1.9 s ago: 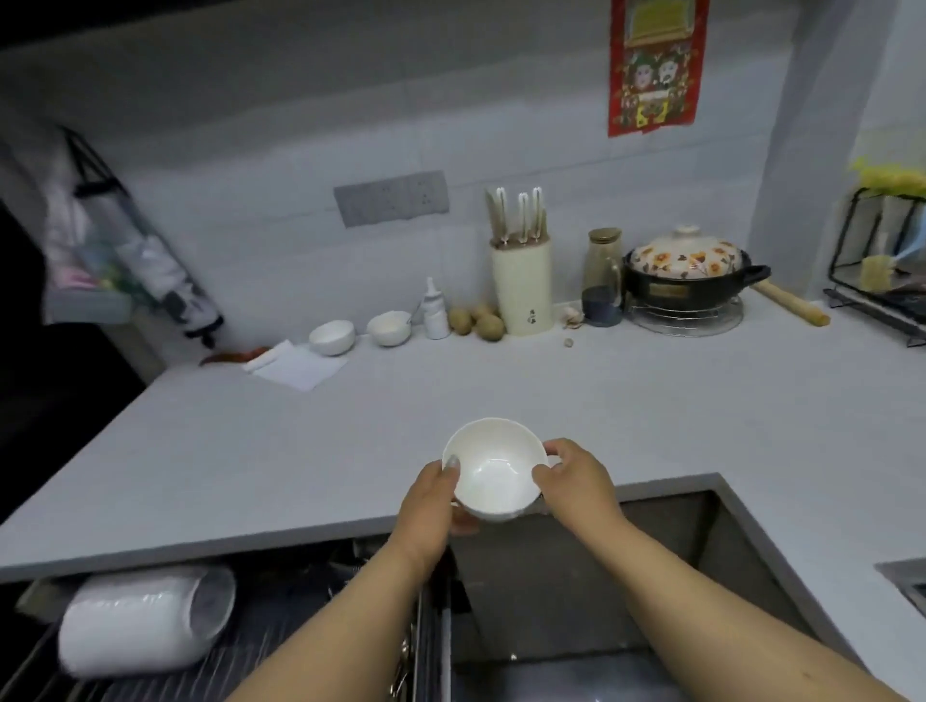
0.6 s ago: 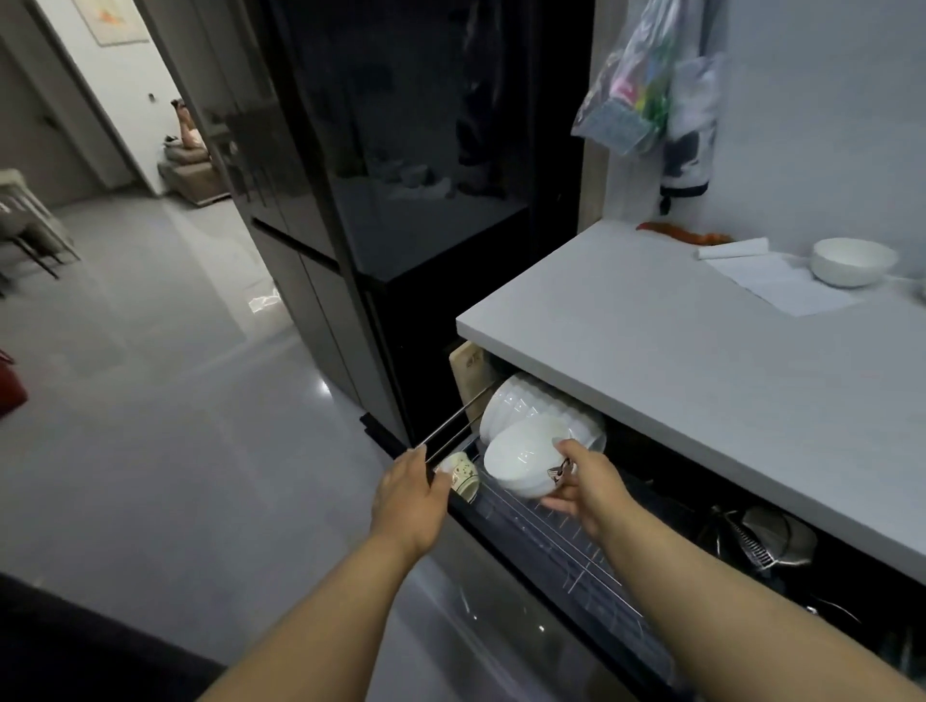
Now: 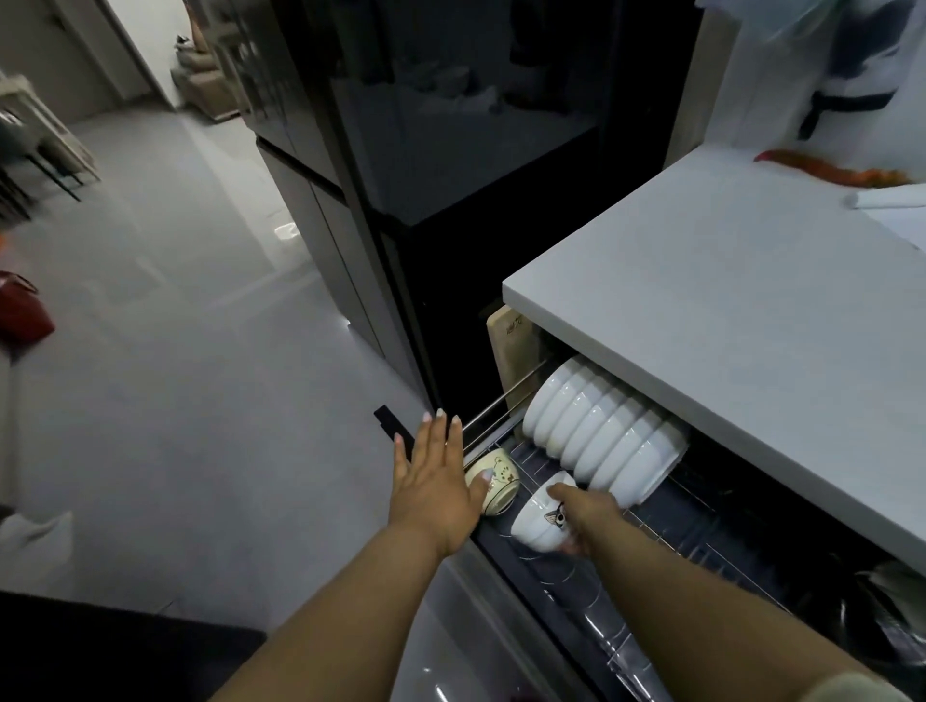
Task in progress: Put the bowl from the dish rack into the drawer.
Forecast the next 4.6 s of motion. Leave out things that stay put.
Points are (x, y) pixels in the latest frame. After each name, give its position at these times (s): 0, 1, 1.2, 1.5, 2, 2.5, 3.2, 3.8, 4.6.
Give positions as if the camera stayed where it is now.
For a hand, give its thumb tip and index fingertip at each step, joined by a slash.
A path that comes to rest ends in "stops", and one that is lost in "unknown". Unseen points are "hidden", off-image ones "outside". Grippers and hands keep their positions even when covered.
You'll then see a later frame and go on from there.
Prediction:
small white bowl with cartoon print: (544, 514) (506, 509) (508, 501) (518, 504) stops
left hand: (485, 461)/(453, 409) (494, 444)/(467, 400) (491, 444)/(464, 401) (512, 457)/(488, 409) (652, 532)/(618, 449) outside unknown
right hand: (540, 493)/(561, 502) (484, 489)/(512, 500) (515, 473)/(529, 487) (557, 451)/(558, 468) (728, 510)/(710, 528) outside unknown

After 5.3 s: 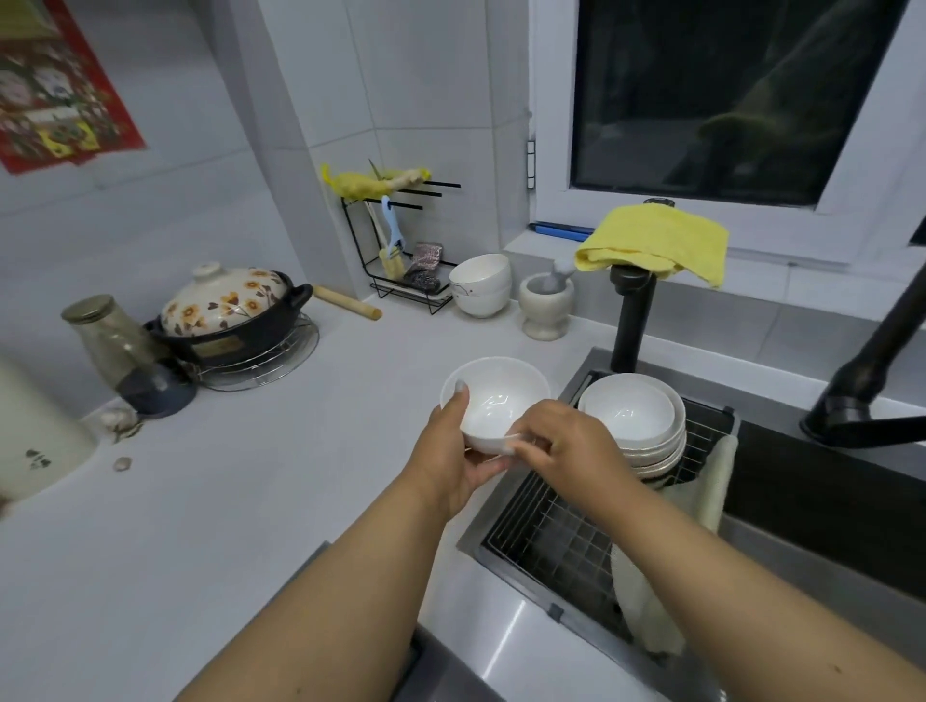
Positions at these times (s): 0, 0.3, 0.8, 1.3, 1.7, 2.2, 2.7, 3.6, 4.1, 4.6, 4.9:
small white bowl with cartoon print: (495, 401) (390, 453) outside hidden hidden hidden hidden hidden hidden hidden hidden
left hand: (467, 388)/(480, 404) (355, 441)/(378, 446) outside unknown
right hand: (509, 444)/(510, 442) (428, 412)/(440, 399) (65, 678)/(52, 699) unknown

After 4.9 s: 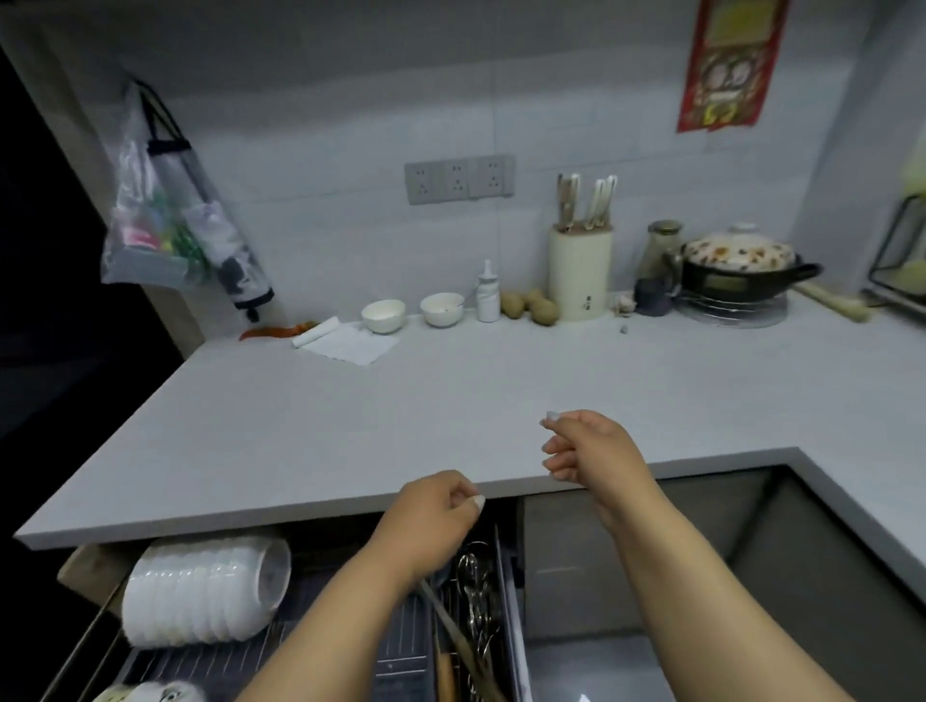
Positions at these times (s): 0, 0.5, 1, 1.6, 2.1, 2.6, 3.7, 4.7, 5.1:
small white bowl with cartoon print: hidden outside outside outside outside outside (534, 447) (246, 610) (237, 648)
left hand: (480, 493)/(483, 499) (759, 464)/(747, 466) outside outside outside outside (492, 442)/(501, 460) (104, 664)/(86, 665) (93, 688)/(47, 687)
right hand: (546, 418)/(544, 430) (872, 419)/(873, 437) outside outside outside outside (572, 424)/(561, 435) (277, 578)/(278, 587) (249, 622)/(259, 628)

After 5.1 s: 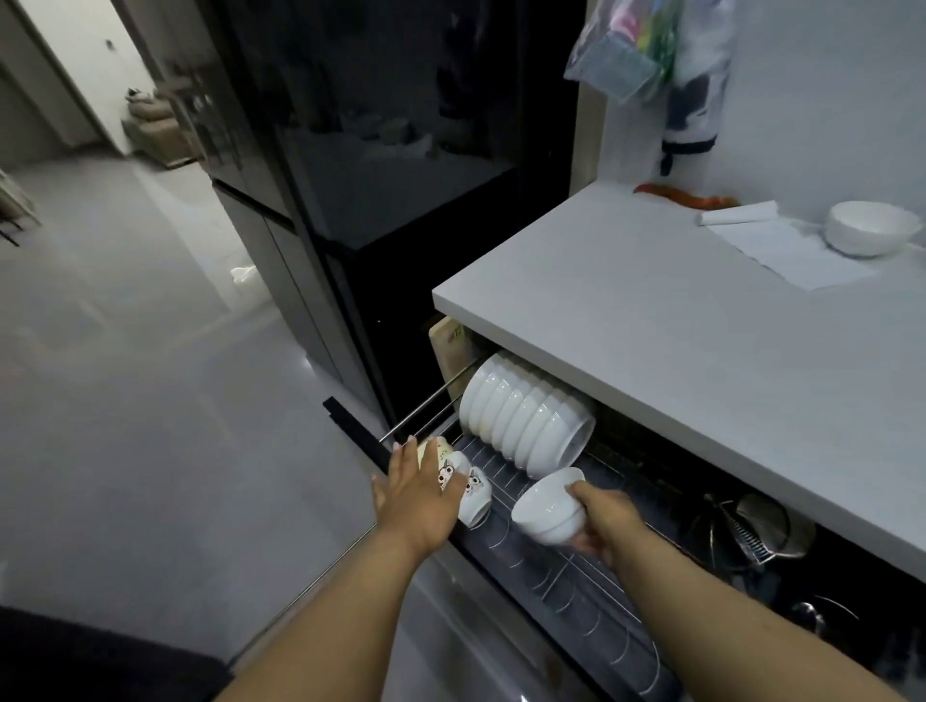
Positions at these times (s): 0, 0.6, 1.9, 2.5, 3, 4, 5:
small white bowl with cartoon print: (550, 507) (497, 529) (492, 510) stops
left hand: (461, 462)/(430, 431) (460, 449)/(434, 412) (492, 475)/(476, 443) (694, 509)/(655, 462) outside unknown
right hand: (565, 490)/(567, 500) (484, 506)/(504, 518) (544, 436)/(548, 446) (806, 484)/(797, 510) outside unknown

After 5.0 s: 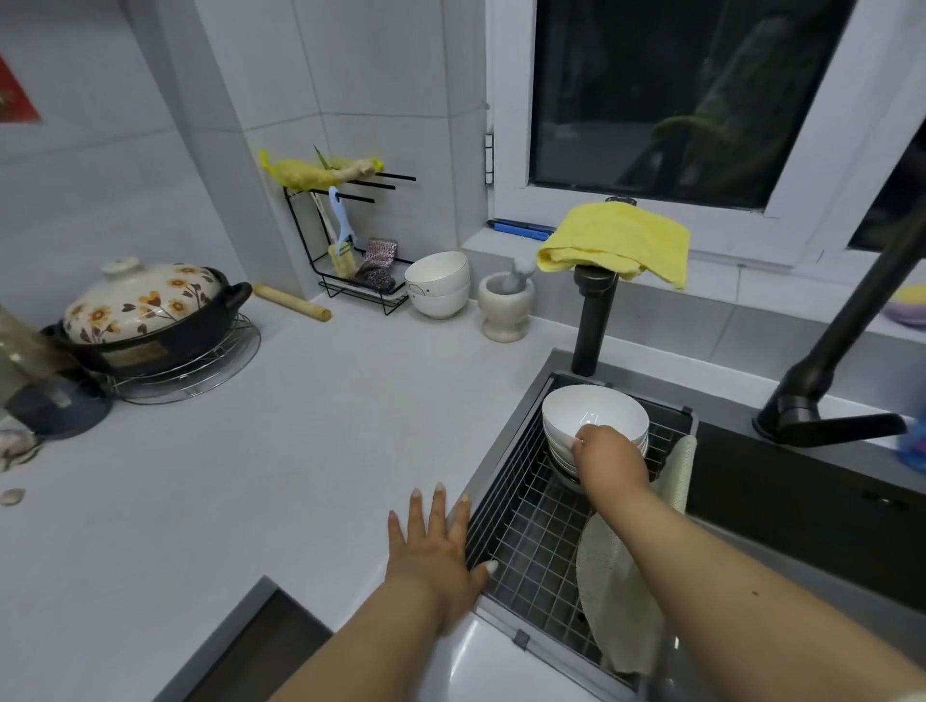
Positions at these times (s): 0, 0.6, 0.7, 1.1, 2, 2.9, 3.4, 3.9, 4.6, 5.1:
plain white bowl: (595, 420) (577, 388) (544, 397) (376, 488) hidden hidden hidden hidden hidden hidden
left hand: (494, 557)/(466, 492) (480, 511)/(446, 476) (449, 475)/(420, 462) (312, 451)/(360, 473) unknown
right hand: (590, 444)/(585, 454) (567, 389)/(573, 410) (542, 391)/(553, 415) (377, 495)/(410, 497) outside unknown

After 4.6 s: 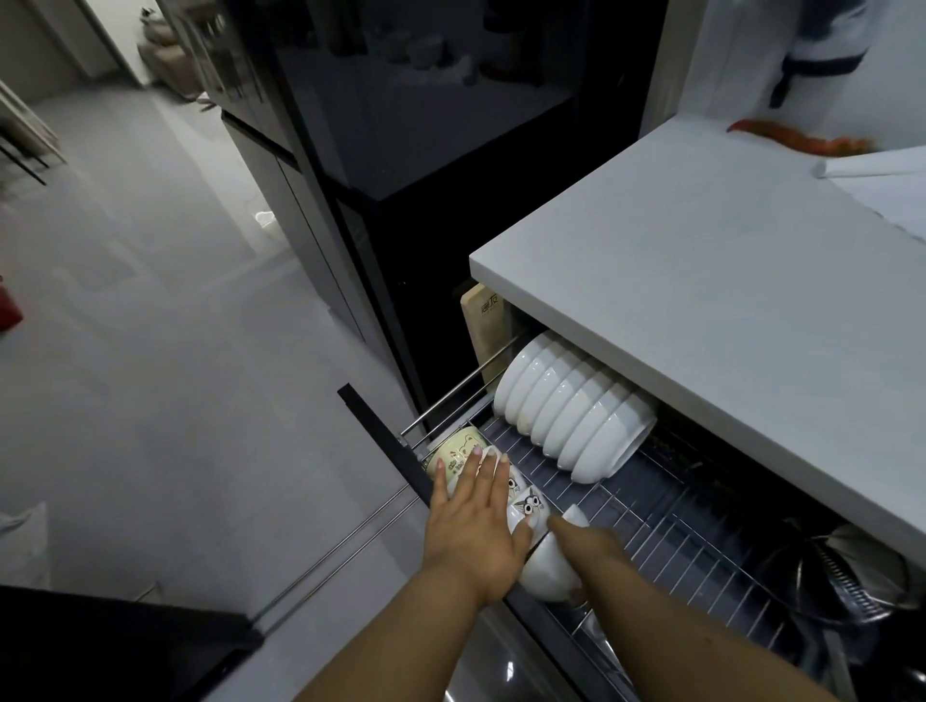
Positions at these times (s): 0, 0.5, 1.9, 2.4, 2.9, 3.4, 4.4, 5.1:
plain white bowl: (554, 559) (547, 555) outside hidden hidden hidden hidden hidden
left hand: (531, 511)/(499, 460) (533, 513)/(501, 450) outside unknown
right hand: (542, 516)/(578, 543) (535, 513)/(562, 541) outside unknown

